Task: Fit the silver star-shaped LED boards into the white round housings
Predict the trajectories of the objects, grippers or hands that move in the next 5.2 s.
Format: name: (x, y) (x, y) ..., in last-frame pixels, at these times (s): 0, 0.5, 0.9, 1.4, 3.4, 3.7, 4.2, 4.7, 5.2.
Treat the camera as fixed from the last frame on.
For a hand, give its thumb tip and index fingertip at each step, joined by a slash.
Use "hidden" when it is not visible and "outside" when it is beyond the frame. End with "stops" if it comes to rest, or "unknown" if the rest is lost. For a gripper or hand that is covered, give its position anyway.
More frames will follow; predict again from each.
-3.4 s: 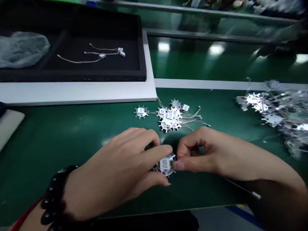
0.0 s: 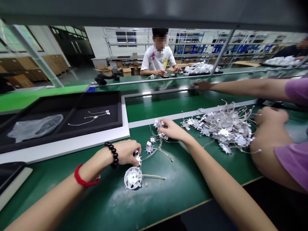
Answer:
white round housing: (133, 178) (133, 178) (133, 178) (133, 178) (133, 178) (133, 178) (133, 178) (133, 178) (126, 164)
bunch of silver LED boards: (159, 128) (153, 139) (156, 132) (157, 120) outside hidden hidden hidden hidden
silver star-shaped LED board: (138, 157) (148, 148) (154, 147) (134, 130) outside hidden hidden hidden hidden
left hand: (141, 163)/(138, 156) (147, 155)/(151, 151) (150, 157)/(157, 149) (143, 131)/(138, 127) outside outside (101, 103)/(113, 113) (110, 174)/(112, 153) (128, 171)/(135, 158)
right hand: (155, 129)/(155, 125) (155, 147)/(145, 136) (157, 143)/(148, 130) (155, 118)/(152, 113) outside unknown

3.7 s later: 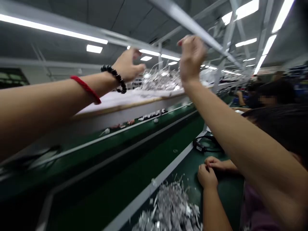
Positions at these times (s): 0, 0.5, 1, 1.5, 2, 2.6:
small cluster of silver LED boards: hidden hidden hidden (155, 192) (159, 192) outside
right hand: (189, 43)/(177, 53) outside unknown

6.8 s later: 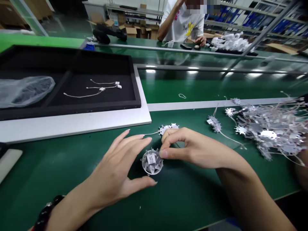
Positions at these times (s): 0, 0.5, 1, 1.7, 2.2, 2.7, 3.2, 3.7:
white round housing: (152, 163) (152, 164) (152, 164) (153, 164) (152, 162) (149, 164) (147, 164) (139, 161)
silver star-shaped LED board: (152, 159) (152, 162) (153, 162) (153, 162) (152, 162) (149, 164) (147, 163) (137, 155)
left hand: (155, 177)/(149, 142) (154, 172)/(152, 153) (154, 172)/(151, 153) (152, 170)/(154, 152) (156, 175)/(160, 157) (145, 171)/(155, 161) (154, 176)/(156, 155) (140, 168)/(146, 147)
right hand: (155, 155)/(163, 162) (154, 156)/(166, 162) (154, 156)/(166, 161) (157, 158)/(167, 162) (165, 155)/(161, 161) (163, 157)/(160, 163) (159, 153)/(160, 162) (161, 149)/(154, 157)

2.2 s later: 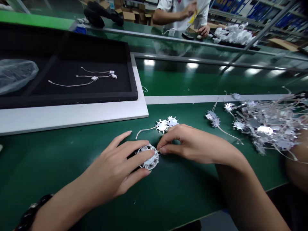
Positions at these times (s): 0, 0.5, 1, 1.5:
white round housing: (148, 157) (144, 159) (143, 159) (134, 157)
silver star-shaped LED board: (148, 157) (145, 160) (143, 158) (132, 150)
left hand: (152, 170)/(157, 152) (141, 166)/(151, 156) (150, 171)/(152, 150) (134, 164)/(142, 141)
right hand: (162, 149)/(158, 156) (159, 152)/(156, 158) (156, 148)/(156, 157) (158, 144)/(151, 152)

